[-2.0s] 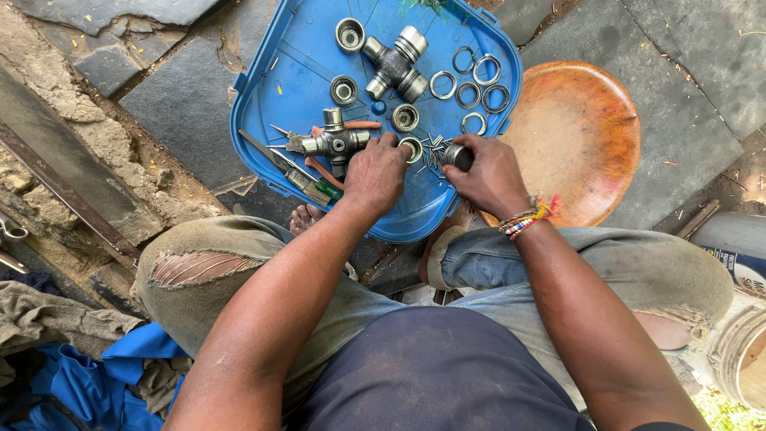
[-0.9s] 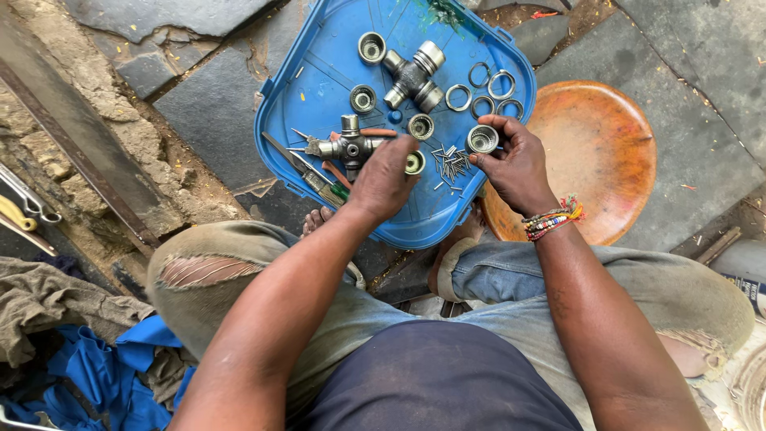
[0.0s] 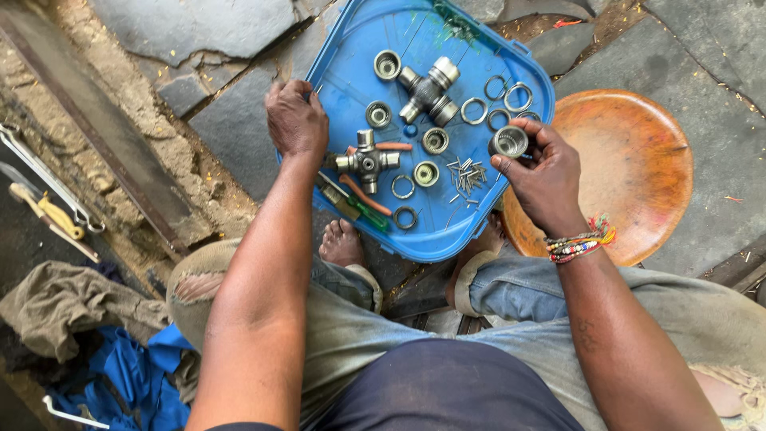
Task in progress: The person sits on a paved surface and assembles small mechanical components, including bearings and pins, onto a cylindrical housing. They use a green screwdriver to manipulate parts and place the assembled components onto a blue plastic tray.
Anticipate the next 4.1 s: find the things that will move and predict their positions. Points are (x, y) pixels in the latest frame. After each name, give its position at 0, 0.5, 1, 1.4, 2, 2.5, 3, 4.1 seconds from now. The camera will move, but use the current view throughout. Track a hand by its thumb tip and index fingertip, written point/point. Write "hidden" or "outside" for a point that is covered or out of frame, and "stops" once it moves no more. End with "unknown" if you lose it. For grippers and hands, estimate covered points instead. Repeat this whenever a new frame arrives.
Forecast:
shiny steel bearing cap: (510, 142) (504, 142) (502, 143) (511, 143) (538, 139) (558, 117) (549, 118) (543, 120)
left hand: (312, 95)/(308, 91) (307, 89)/(308, 93) (309, 71)/(306, 55) (306, 64)/(311, 67) (306, 85)/(305, 75) (303, 104)/(301, 92) (294, 82)/(308, 77) (298, 76)/(308, 64)
right hand: (494, 159)/(508, 127) (490, 161)/(502, 126) (488, 164)/(501, 130) (494, 162)/(508, 131) (519, 147)/(538, 131) (541, 122)/(556, 108) (532, 128)/(548, 111) (527, 131)/(544, 113)

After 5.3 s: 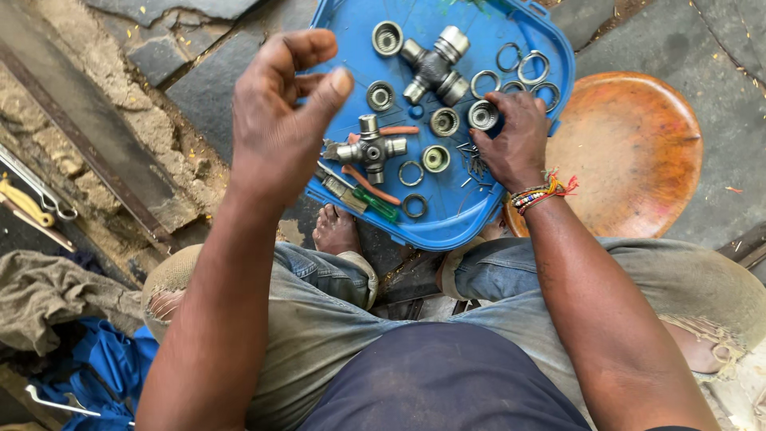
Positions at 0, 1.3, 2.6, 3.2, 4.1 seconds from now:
green-handled screwdriver: (361, 195) (363, 208) outside (345, 2) (346, 9)
left hand: (352, 68)/(333, 33) (264, 18)/(280, 34) (272, 45)/(319, 69) (252, 46)/(314, 59) (302, 75)/(301, 69)
right hand: (476, 131)/(488, 97) (390, 232)/(389, 208) (337, 15)/(340, 5) (334, 20)/(336, 10) (338, 25)/(342, 16)

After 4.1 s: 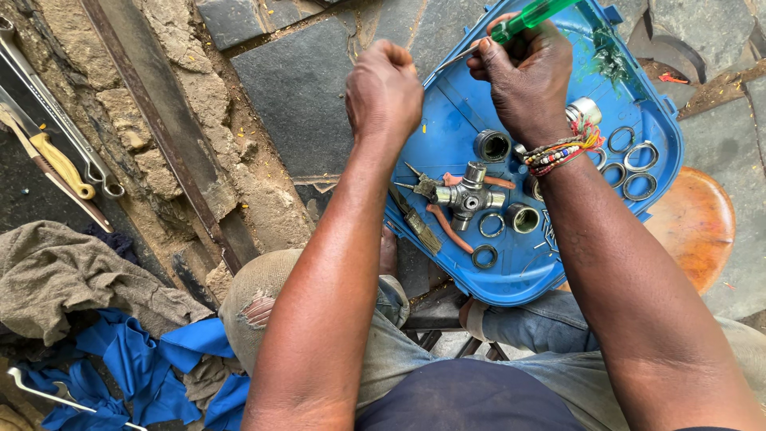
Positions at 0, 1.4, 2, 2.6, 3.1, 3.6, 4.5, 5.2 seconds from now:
green-handled screwdriver: (509, 29) (485, 43) (480, 44) (482, 44) (483, 43) (482, 42) (481, 44) (458, 67)
left hand: (407, 72)/(408, 65) (402, 103)/(403, 98) (402, 103)/(402, 97) (406, 100)/(402, 95) (403, 93)/(399, 94) (396, 83)/(394, 88) (397, 88)/(397, 89) (341, 69)/(371, 104)
right hand: (484, 39)/(492, 31) (464, 53)/(470, 46) (460, 56)/(465, 47) (461, 54)/(467, 46) (464, 52)/(471, 44) (465, 51)/(471, 44) (459, 55)/(467, 45) (436, 75)/(442, 67)

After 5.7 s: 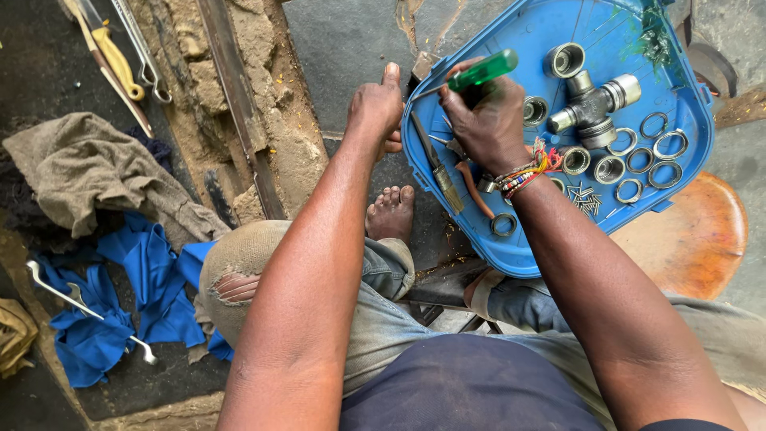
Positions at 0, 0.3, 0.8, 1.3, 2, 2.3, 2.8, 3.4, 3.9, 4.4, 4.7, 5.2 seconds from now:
green-handled screwdriver: (464, 79) (453, 94) (444, 104) (445, 104) (442, 92) (439, 91) (443, 96) (759, 83) (748, 76) (566, 116) (470, 137) (458, 131)
left hand: (389, 65)/(400, 109) (392, 69)/(402, 115) (388, 44)/(387, 79) (395, 123)/(408, 100) (385, 110)/(393, 108) (384, 115)/(392, 105) (386, 116)/(391, 105) (383, 122)/(398, 115) (383, 121)/(397, 115) (387, 113)/(389, 98) stops
right hand: (444, 85)/(451, 77) (433, 104)/(436, 97) (428, 118)/(430, 108) (425, 122)/(427, 105) (428, 105)/(431, 94) (426, 105)/(428, 94) (427, 111)/(430, 98) (723, 70)/(752, 62) (715, 67)/(734, 64) (545, 116)/(551, 106) (450, 141)/(455, 127) (438, 140)/(441, 126)

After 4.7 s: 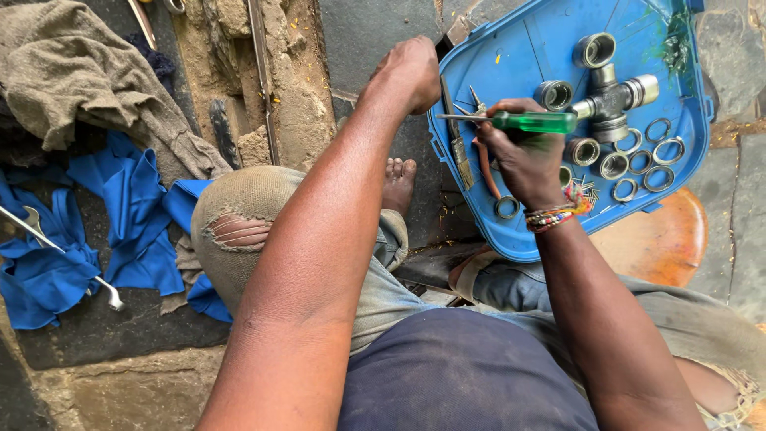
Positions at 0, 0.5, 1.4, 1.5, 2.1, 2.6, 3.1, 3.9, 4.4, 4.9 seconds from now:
blue plastic tray: (567, 109) (567, 109) (567, 109) (567, 109) (567, 109) (567, 109) (563, 133) (566, 129) (610, 147) (610, 147)
green-handled screwdriver: (507, 121) (496, 113) (507, 113) (533, 111) (678, 158) (602, 72) (619, 39) stops
left hand: (411, 89)/(416, 76) (415, 89)/(417, 79) (423, 80)/(421, 69) (442, 65)/(436, 71) (561, 117)/(556, 114) (538, 28)/(534, 13) (459, 38)/(455, 8) (443, 36)/(436, 15) (621, 169)/(658, 135) (592, 275)/(624, 239)
right hand: (484, 123)/(492, 109) (473, 120)/(478, 106) (481, 118)/(488, 104) (502, 113)/(514, 97) (621, 147)/(638, 137) (563, 68)/(552, 80) (722, 201)/(698, 217) (637, 204)/(598, 212) (664, 226)/(640, 221) (581, 255)/(569, 246)

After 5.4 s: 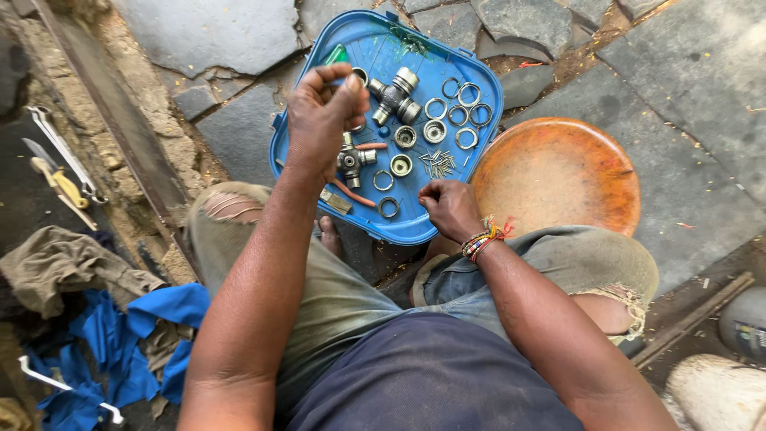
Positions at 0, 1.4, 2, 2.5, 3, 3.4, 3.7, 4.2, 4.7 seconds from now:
steel bearing cap with needle rollers: (405, 136) (439, 140) (399, 102) (407, 104) (404, 102) (406, 102) (403, 102) (388, 88) (355, 118)
dark metal seal ring: (480, 115) (480, 115) (496, 119) (495, 97) (405, 93) (407, 98) (400, 98) (381, 84) hidden
left hand: (354, 81)/(350, 73) (420, 79)/(418, 84) (380, 68)/(404, 91) (398, 73)/(409, 83) (395, 76)/(407, 89) (397, 77)/(415, 90) (390, 74)/(413, 89) (365, 54)/(399, 81) (247, 1)/(282, 13)
right hand: (421, 198)/(421, 194) (421, 144)/(443, 133) (493, 121)/(511, 104) (491, 100)/(497, 104) (405, 112)/(409, 94) (399, 114)/(402, 77) (380, 115)/(395, 70) (367, 104)/(372, 66) (337, 132)/(340, 107)

